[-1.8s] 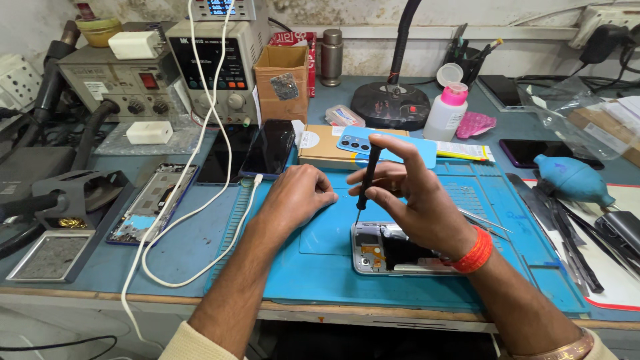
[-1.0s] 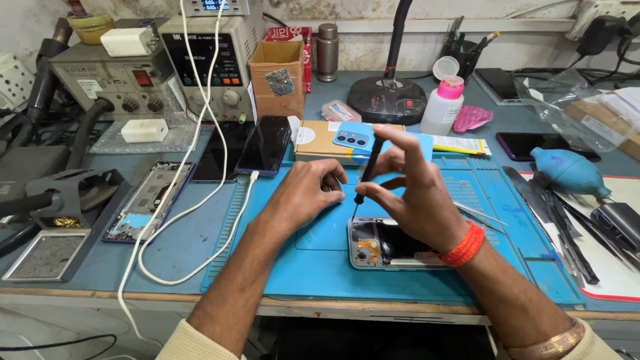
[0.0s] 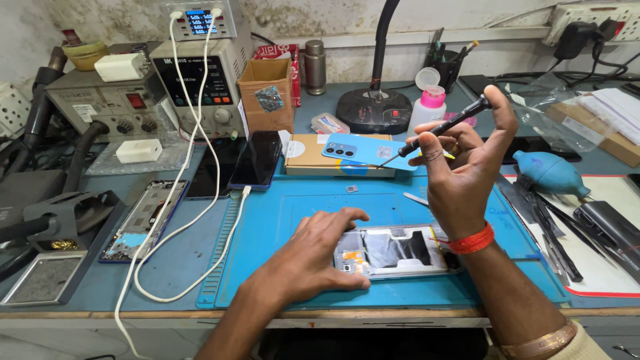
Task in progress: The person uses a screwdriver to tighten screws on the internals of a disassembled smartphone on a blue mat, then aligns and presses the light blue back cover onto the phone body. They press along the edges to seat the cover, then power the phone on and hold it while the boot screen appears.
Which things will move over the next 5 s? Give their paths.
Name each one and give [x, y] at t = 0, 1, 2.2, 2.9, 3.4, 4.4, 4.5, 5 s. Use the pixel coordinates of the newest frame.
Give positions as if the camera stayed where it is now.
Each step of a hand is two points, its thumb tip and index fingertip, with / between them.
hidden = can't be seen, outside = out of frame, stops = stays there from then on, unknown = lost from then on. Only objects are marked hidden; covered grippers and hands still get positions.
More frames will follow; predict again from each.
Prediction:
black precision screwdriver: [435, 133] [428, 134] [407, 148] [408, 175] [412, 199] [407, 201] [408, 199] [402, 202]
opened smartphone with exposed battery: [396, 252] [342, 251] stops
left hand: [365, 291]/[363, 221] [328, 205]/[328, 198] [366, 205]/[367, 181] [378, 231]/[387, 199] [373, 250]/[397, 219] [333, 205]/[332, 199] [333, 206]/[333, 199] [351, 200]/[345, 196]
right hand: [423, 133]/[484, 95] [411, 140]/[464, 97] [395, 153]/[433, 96] [403, 191]/[422, 127] [406, 220]/[421, 159] [399, 221]/[413, 160] [395, 217]/[418, 152] [399, 222]/[404, 166]

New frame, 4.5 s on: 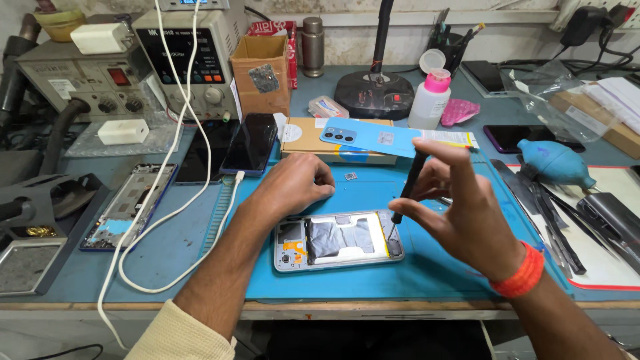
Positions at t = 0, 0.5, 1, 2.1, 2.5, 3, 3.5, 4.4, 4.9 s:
black precision screwdriver: [408, 187] [403, 191] [407, 190] [396, 196] [398, 193] [399, 192] [418, 168] [426, 167] [412, 177]
left hand: [329, 193]/[329, 186] [348, 187]/[341, 183] [355, 191]/[356, 181] [364, 201]/[368, 184] [368, 207]/[376, 190] [376, 217]/[386, 196] [374, 218]/[388, 191] [389, 224]/[402, 193] [365, 223]/[394, 198]
right hand: [393, 205]/[420, 139] [398, 211]/[406, 153] [404, 207]/[418, 151] [398, 216]/[397, 164] [394, 212]/[401, 158] [392, 214]/[402, 157] [404, 182]/[445, 119] [418, 181]/[455, 115] [402, 192]/[429, 128]

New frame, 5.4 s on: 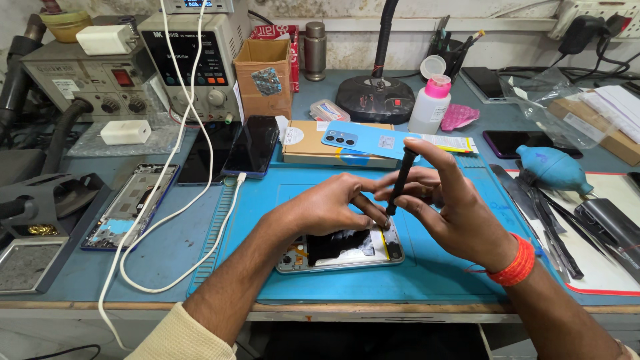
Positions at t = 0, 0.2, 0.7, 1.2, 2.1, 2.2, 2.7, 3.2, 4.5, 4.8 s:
black precision screwdriver: [400, 184] [404, 180] [399, 184] [405, 182] [403, 183] [396, 186] [403, 181] [394, 186] [429, 170] [424, 174]
left hand: [367, 226]/[392, 204] [359, 202]/[381, 182] [321, 192]/[322, 185] [328, 189]/[324, 185] [345, 189]/[354, 175] [344, 187]/[352, 173] [354, 191]/[361, 176] [360, 200]/[369, 180] [385, 223]/[399, 191] [387, 230]/[408, 178]
right hand: [400, 202]/[406, 142] [391, 197]/[420, 132] [398, 205]/[404, 148] [394, 196]/[417, 137] [397, 192]/[417, 133] [399, 199]/[401, 151] [395, 191]/[414, 133] [396, 194]/[401, 146] [424, 181]/[454, 125] [423, 185]/[444, 126]

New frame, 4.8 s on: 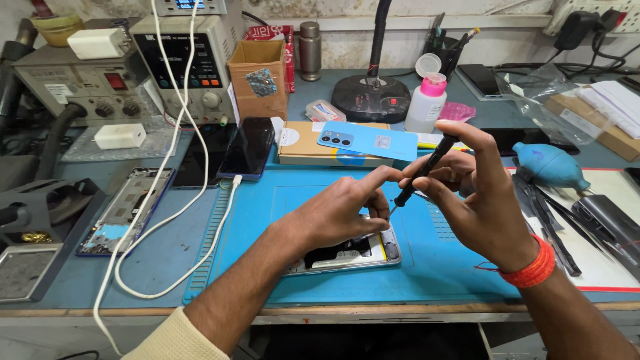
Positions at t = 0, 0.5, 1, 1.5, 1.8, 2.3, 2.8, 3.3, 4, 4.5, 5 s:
black precision screwdriver: [421, 173] [422, 176] [430, 177] [420, 209] [418, 211] [415, 208] [423, 219] [413, 215] [410, 217] [412, 213] [416, 201]
left hand: [385, 230]/[405, 177] [391, 232]/[410, 170] [392, 235]/[411, 171] [387, 258]/[412, 215] [382, 257]/[408, 219] [382, 232]/[401, 208] [374, 198]/[377, 187] [389, 191]/[389, 187] [391, 190]/[393, 183] [374, 216]/[382, 192] [378, 237]/[392, 205]
right hand: [420, 184]/[440, 125] [424, 183]/[443, 124] [433, 184]/[455, 121] [420, 224]/[431, 166] [417, 225]/[426, 167] [411, 229]/[420, 159] [428, 229]/[432, 177] [415, 233]/[424, 173] [414, 239]/[417, 184] [402, 235]/[418, 167] [410, 218]/[430, 153]

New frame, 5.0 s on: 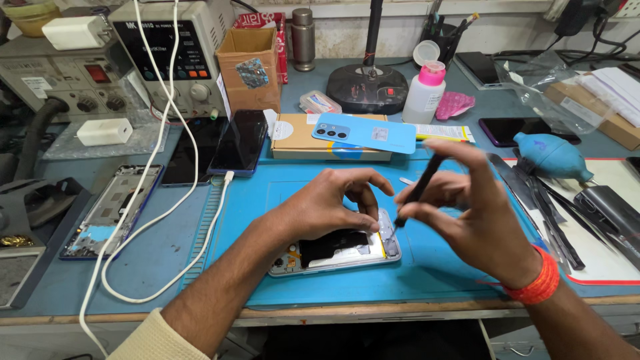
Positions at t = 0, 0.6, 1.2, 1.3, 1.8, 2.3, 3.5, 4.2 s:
black precision screwdriver: [415, 194] [429, 167] [417, 178] [417, 178] [413, 178] [402, 182] [403, 179] [408, 171]
left hand: [376, 231]/[390, 198] [382, 226]/[398, 186] [371, 226]/[401, 186] [370, 226]/[399, 187] [362, 208]/[391, 174] [320, 175]/[326, 167] [346, 176]/[337, 172] [350, 189]/[359, 171]
right hand: [408, 212]/[429, 145] [414, 181]/[463, 111] [411, 193]/[435, 127] [410, 194]/[431, 127] [404, 194]/[422, 127] [400, 200]/[404, 135] [402, 196]/[405, 131] [407, 190]/[417, 123]

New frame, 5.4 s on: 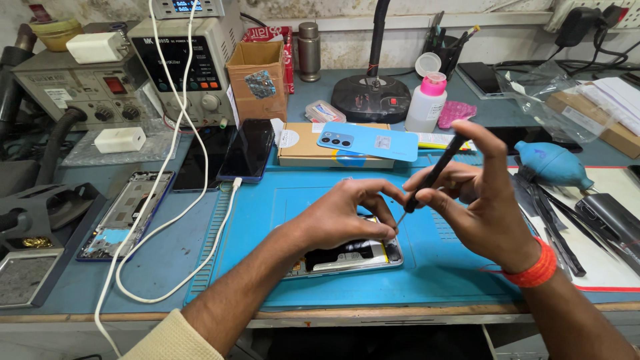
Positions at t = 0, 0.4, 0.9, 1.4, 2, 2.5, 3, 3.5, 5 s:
black precision screwdriver: [429, 178] [421, 191] [414, 197] [419, 189] [410, 195] [411, 193] [408, 195] [407, 192] [422, 171]
left hand: [393, 237]/[406, 207] [381, 242]/[406, 209] [378, 227]/[399, 204] [333, 180]/[338, 174] [345, 196]/[340, 192] [347, 198]/[344, 194] [351, 196]/[347, 188] [336, 190]/[343, 181] [374, 223]/[387, 196]
right hand: [420, 197]/[452, 126] [414, 210]/[434, 143] [421, 213]/[419, 152] [409, 201]/[432, 133] [409, 214]/[416, 152] [407, 214]/[421, 147] [405, 213]/[413, 151] [396, 213]/[409, 144] [409, 186]/[456, 121]

